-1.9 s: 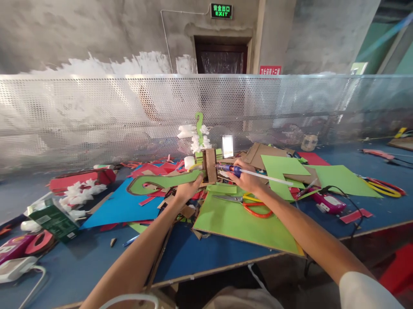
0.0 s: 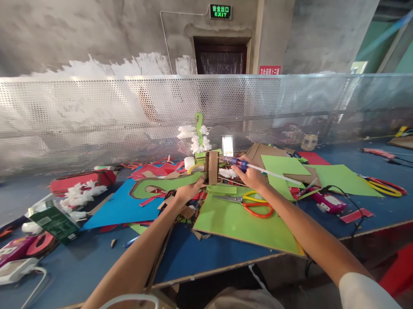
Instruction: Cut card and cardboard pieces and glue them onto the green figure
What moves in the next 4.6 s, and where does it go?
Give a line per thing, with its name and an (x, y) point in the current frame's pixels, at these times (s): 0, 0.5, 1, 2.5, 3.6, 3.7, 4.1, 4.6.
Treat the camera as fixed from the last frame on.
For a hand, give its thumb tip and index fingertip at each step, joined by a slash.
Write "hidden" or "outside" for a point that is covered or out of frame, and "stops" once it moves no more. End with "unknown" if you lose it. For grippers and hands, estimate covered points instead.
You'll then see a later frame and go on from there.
blue hot glue gun: (241, 165) (241, 164) (232, 177) (233, 175) (239, 166) (234, 172) (237, 171) (233, 173)
right hand: (233, 166)/(237, 166) (233, 165)/(237, 166) (225, 182)/(229, 180) (226, 179)/(230, 177) (229, 168)/(235, 171) (226, 173)/(233, 175) (229, 172)/(233, 171) (225, 175)/(233, 175)

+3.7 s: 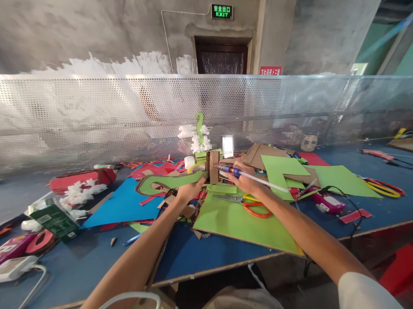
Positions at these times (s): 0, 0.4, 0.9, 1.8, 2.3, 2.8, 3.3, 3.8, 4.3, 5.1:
green cardboard figure with brown base: (185, 179) (182, 178) (183, 179) (180, 176) (181, 176) (176, 174) (173, 174) (174, 174) (175, 174) (179, 175)
blue hot glue gun: (234, 172) (237, 170) (233, 172) (226, 180) (224, 182) (227, 182) (242, 168) (236, 176) (231, 180) (231, 180)
green card strip: (221, 188) (221, 188) (221, 188) (221, 188) (221, 188) (221, 188) (221, 188) (221, 188) (218, 189) (228, 175)
left hand: (205, 175)/(205, 171) (201, 174)/(200, 175) (204, 174)/(204, 171) (200, 171)/(199, 173) (200, 172)/(199, 171) (195, 170)/(192, 180) (193, 169)/(190, 181) (195, 170)/(191, 181) (197, 171)/(192, 180) (200, 173)/(197, 178)
right hand: (226, 172)/(233, 175) (229, 172)/(233, 171) (225, 174)/(233, 175) (225, 181)/(231, 177) (223, 180)/(231, 178) (225, 181)/(230, 178) (238, 173)/(244, 171) (236, 178)/(239, 173) (225, 190)/(220, 189) (227, 174)/(230, 167)

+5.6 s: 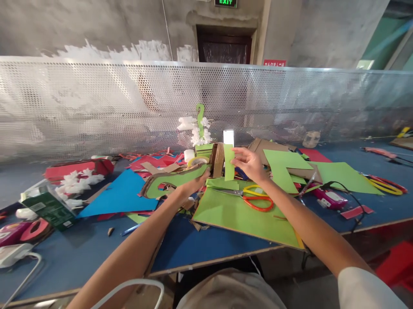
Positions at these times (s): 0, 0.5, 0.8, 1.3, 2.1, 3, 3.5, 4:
green card strip: (229, 162) (226, 162) (225, 162) (225, 162) (220, 158) stops
right hand: (230, 161)/(230, 151) (227, 161)/(226, 149) (225, 162)/(225, 149) (224, 162)/(223, 151) (220, 179)/(209, 163) (222, 176)/(213, 170) (222, 177)/(216, 172) (220, 174)/(216, 153)

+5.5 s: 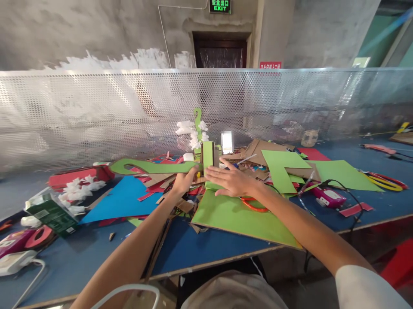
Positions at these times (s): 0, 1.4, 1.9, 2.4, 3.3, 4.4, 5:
green cardboard figure with brown base: (173, 168) (189, 175) (177, 173) (174, 174) (170, 172) (186, 174) (188, 177)
blue hot glue gun: hidden hidden (237, 168) (235, 160) (241, 155) (245, 151) (241, 153)
green card strip: (208, 158) (207, 169) (193, 162) (189, 160) (185, 158) (201, 165) (205, 168)
left hand: (197, 166)/(194, 178) (200, 172)/(202, 171) (188, 168)/(188, 171) (185, 166)/(184, 171) (181, 165)/(180, 169) (196, 169)/(196, 171) (199, 172)/(198, 172)
right hand: (215, 193)/(204, 178) (224, 165)/(228, 167) (235, 170)/(242, 172) (235, 164)/(239, 169) (233, 158)/(237, 166) (237, 154)/(235, 163) (231, 155)/(238, 166)

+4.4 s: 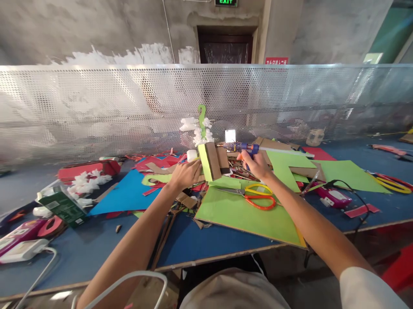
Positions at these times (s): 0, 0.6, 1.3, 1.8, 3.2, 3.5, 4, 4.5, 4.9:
blue hot glue gun: (250, 149) (246, 151) (238, 158) (239, 156) (232, 165) (233, 166) (235, 164) stops
green card strip: (205, 162) (208, 165) (203, 166) (204, 167) (199, 161) stops
left hand: (200, 166)/(199, 168) (202, 168)/(202, 169) (198, 170)/(197, 173) (199, 171)/(198, 174) (194, 167)/(193, 173) stops
right hand: (242, 151)/(239, 160) (236, 153)/(242, 164) (229, 163)/(236, 170) (229, 159)/(237, 168) (225, 171)/(233, 175) (225, 172)/(235, 176) (227, 169)/(237, 176) stops

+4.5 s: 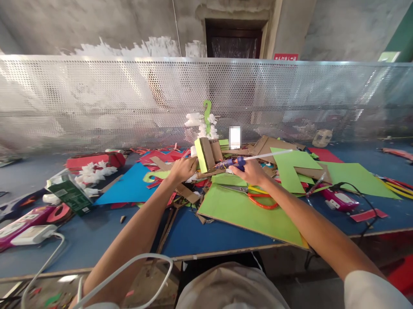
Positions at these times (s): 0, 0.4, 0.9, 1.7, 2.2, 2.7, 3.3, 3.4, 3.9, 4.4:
blue hot glue gun: (237, 162) (241, 161) (241, 162) (251, 153) (250, 152) (244, 159) (251, 151) stops
green card strip: (201, 155) (200, 156) (201, 157) (207, 164) (208, 165) (204, 160) (209, 164) stops
left hand: (197, 161)/(195, 167) (196, 161)/(194, 167) (197, 162)/(196, 167) (201, 167)/(199, 171) (202, 167)/(200, 171) (199, 164)/(198, 168) (202, 167)/(201, 169) stops
right hand: (229, 167)/(239, 174) (233, 167)/(239, 173) (233, 167)/(241, 172) (242, 155)/(245, 159) (241, 154)/(245, 159) (235, 164)/(241, 168) (241, 153)/(247, 163) stops

